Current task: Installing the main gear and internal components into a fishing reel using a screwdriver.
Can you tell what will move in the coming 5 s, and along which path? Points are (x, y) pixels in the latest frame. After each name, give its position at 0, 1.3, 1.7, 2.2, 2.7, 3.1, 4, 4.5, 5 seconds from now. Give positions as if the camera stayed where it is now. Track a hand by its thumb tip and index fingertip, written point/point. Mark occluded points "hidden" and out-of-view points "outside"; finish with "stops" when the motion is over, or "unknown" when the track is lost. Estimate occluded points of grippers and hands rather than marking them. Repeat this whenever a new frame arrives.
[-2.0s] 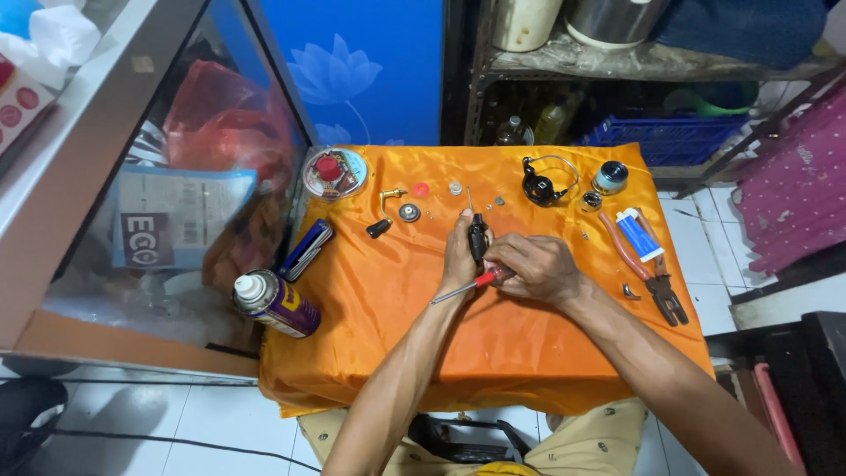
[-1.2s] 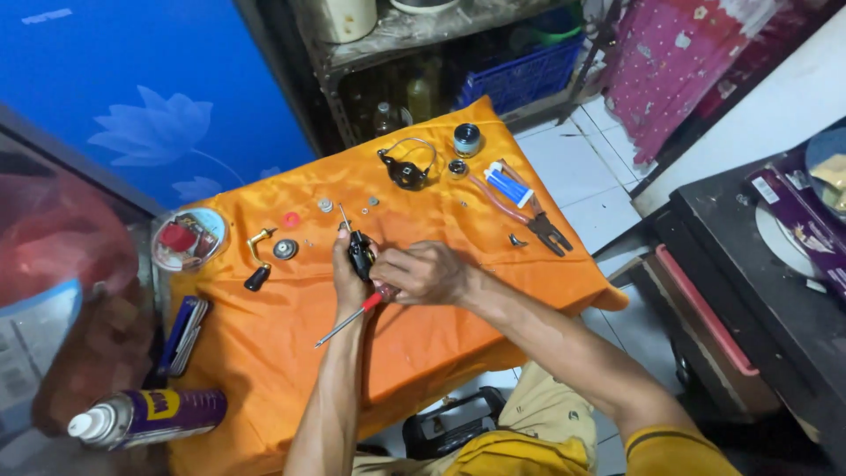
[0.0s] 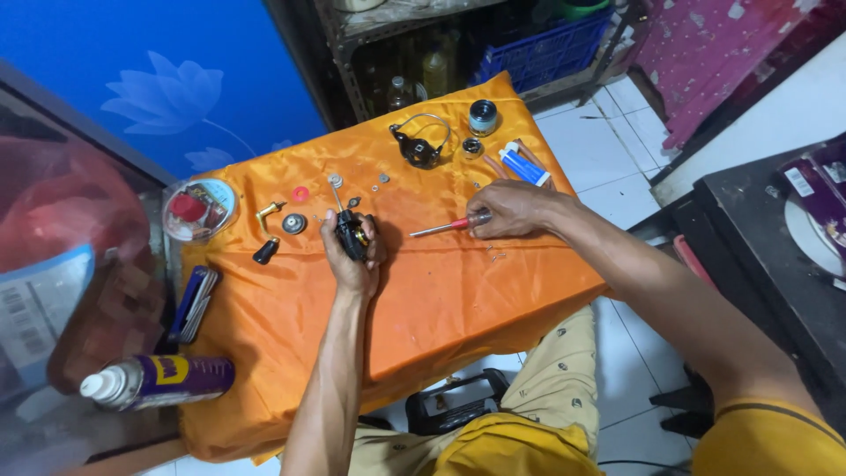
black fishing reel body: (352, 235) (295, 238) (307, 233) (331, 232) (328, 231) (331, 228) (357, 237) (367, 228) (360, 218)
red-handled screwdriver: (459, 225) (418, 187) (415, 196) (227, 295) (212, 286) (210, 288) (210, 300) stops
left hand: (320, 211)/(366, 235) (257, 225)/(307, 232) (274, 219)/(317, 227) (302, 214)/(340, 222) (300, 214)/(338, 220) (305, 213)/(341, 218) (332, 224)/(363, 208) (331, 210)/(373, 202) (319, 198)/(361, 198)
right hand: (477, 233)/(488, 228) (431, 215)/(425, 189) (429, 221)/(425, 193) (249, 330)/(237, 307) (234, 337)/(216, 303) (229, 334)/(219, 300) (365, 281)/(341, 211) (377, 253)/(352, 202) (379, 236)/(364, 197)

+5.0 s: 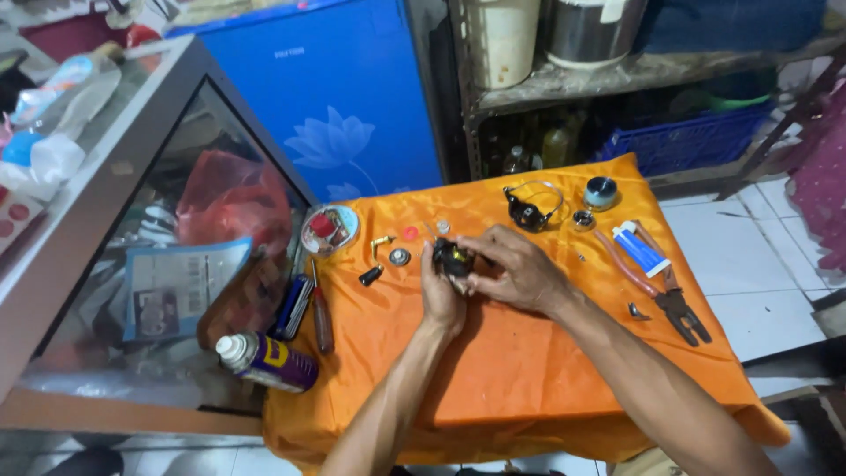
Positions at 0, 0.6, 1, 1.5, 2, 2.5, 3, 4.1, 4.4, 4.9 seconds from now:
left hand: (421, 237)/(457, 243) (428, 237)/(461, 236) (427, 238)/(464, 241) (435, 244)/(465, 247) (433, 242)/(464, 243) (442, 246)/(470, 252) (445, 246)/(472, 253) (421, 234)/(460, 243) (426, 235)/(460, 234) (417, 235)/(451, 238)
right hand: (467, 280)/(460, 242) (471, 270)/(464, 246) (475, 272)/(471, 252) (470, 272)/(470, 261) (470, 273)/(466, 250) (469, 277)/(460, 246) (467, 279)/(463, 249) (454, 282)/(452, 244) (458, 275)/(456, 252) (462, 276)/(463, 248)

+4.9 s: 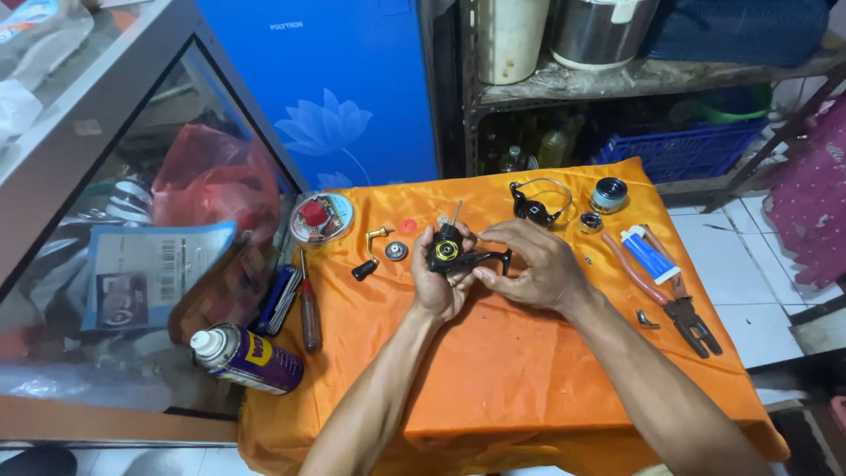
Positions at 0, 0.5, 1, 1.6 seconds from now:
left hand: (425, 223)/(461, 228) (428, 235)/(475, 226) (445, 244)/(474, 232) (447, 244)/(480, 244)
right hand: (476, 268)/(479, 238) (483, 269)/(478, 258) (457, 288)/(478, 251) (451, 295)/(474, 252)

